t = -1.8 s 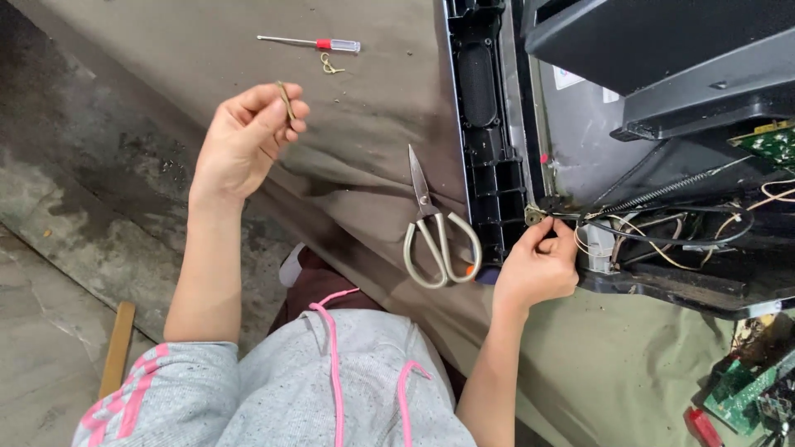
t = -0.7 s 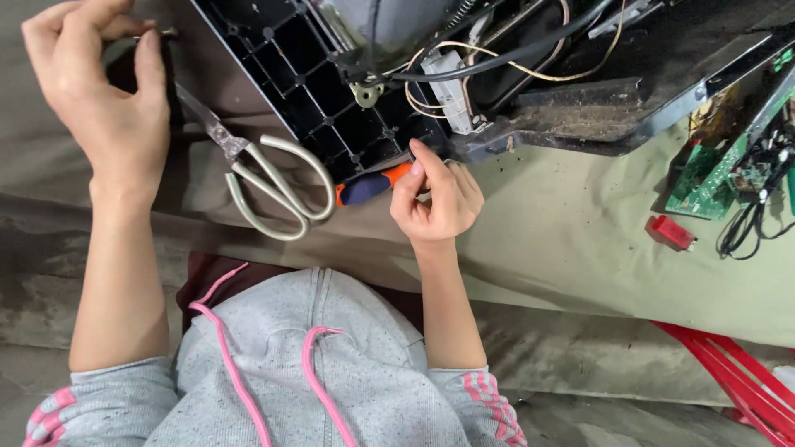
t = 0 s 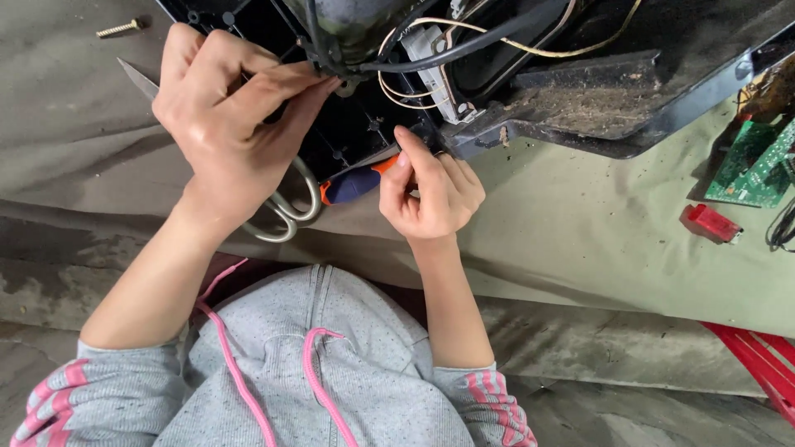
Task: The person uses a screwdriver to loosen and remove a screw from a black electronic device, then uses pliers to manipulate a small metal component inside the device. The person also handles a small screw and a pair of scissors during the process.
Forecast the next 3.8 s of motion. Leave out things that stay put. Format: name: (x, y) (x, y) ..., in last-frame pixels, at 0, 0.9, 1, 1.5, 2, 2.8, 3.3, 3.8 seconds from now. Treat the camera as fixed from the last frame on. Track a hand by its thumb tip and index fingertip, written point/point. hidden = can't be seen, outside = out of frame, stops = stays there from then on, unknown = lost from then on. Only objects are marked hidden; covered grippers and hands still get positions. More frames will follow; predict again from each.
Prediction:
left hand: (332, 59)/(313, 75) (332, 57)/(306, 89) (330, 56)/(300, 89) (344, 64)/(305, 81) (353, 90)/(305, 62) (327, 56)/(308, 63) (330, 59)/(291, 62) (319, 56)/(293, 65)

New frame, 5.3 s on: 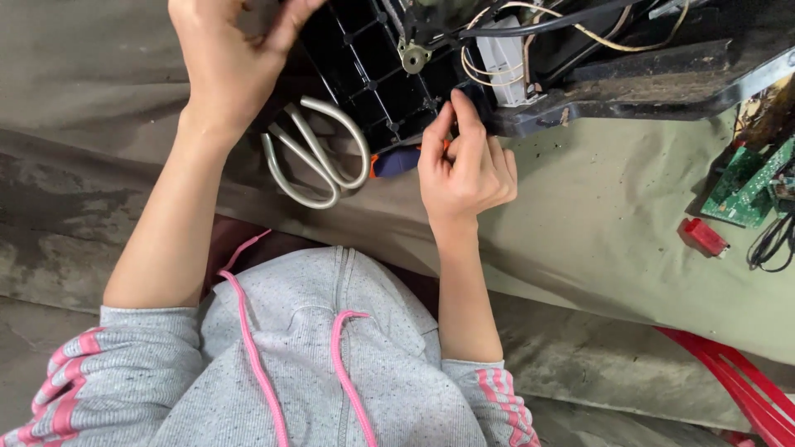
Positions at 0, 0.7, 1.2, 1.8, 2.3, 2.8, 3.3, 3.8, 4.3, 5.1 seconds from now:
right hand: (454, 105)/(460, 100) (418, 59)/(429, 45) (377, 49)/(389, 50) (376, 38)/(403, 67) (375, 37)/(411, 71) (389, 70)/(408, 73) (393, 67)/(413, 75) (404, 150)/(410, 180) (551, 175)/(556, 150) outside

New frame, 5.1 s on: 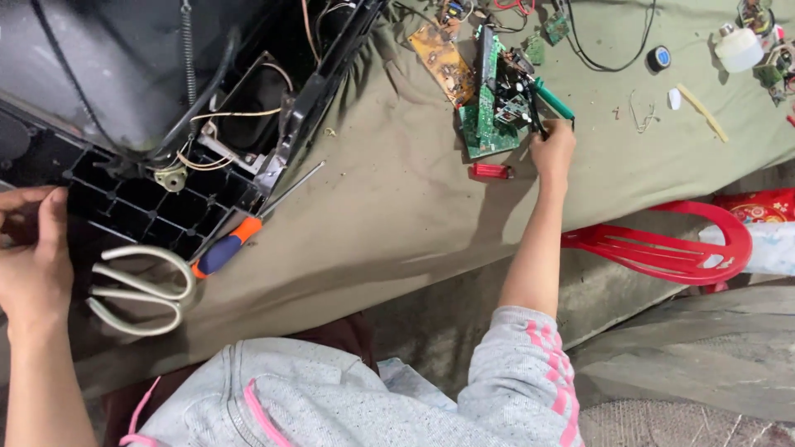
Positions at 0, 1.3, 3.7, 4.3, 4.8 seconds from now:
red and black pliers: hidden outside (579, 67) (585, 62) (697, 4)
right hand: (542, 134)/(547, 123) outside (583, 36)/(594, 47) (579, 59)/(576, 50) outside

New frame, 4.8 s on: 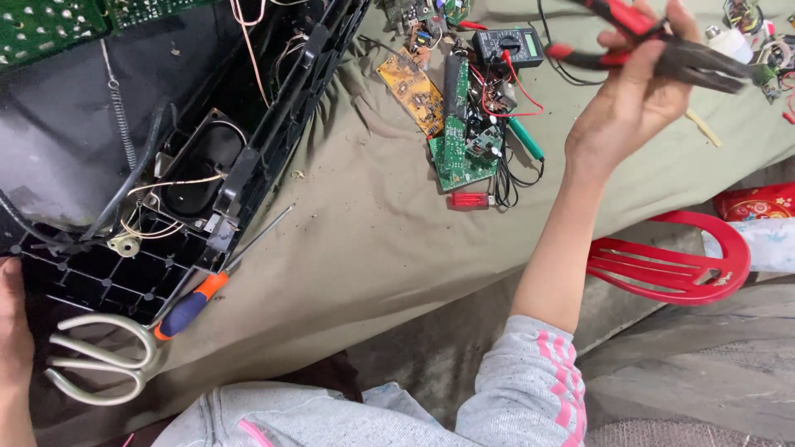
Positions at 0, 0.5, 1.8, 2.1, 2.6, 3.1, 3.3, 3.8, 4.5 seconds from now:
red and black pliers: (648, 47) (384, 236) (159, 351) (156, 355) (155, 363) (118, 328) (105, 324) (89, 338) (129, 315)
right hand: (649, 41)/(670, 16) (380, 229)/(369, 221) (173, 407)/(168, 421) (193, 410)/(185, 419) (207, 394)/(148, 408) (176, 351)/(111, 359) (161, 355)/(99, 354) (110, 379)/(80, 364) (142, 355)/(142, 361)

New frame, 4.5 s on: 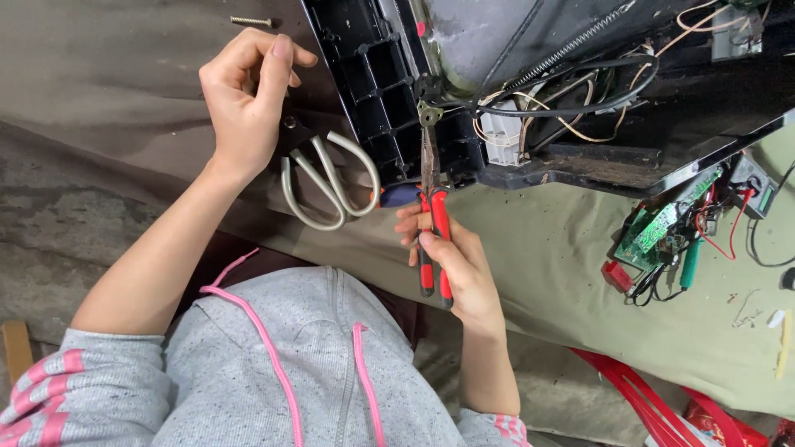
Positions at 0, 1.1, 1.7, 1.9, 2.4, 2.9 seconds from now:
red and black pliers: (431, 192) (436, 193) (436, 192) (436, 194) (443, 192) (457, 191)
right hand: (423, 234)/(402, 232) (447, 244)/(442, 251) (459, 242)/(453, 254) (456, 243)/(450, 256) (454, 238)/(450, 253) (481, 221)/(470, 236)

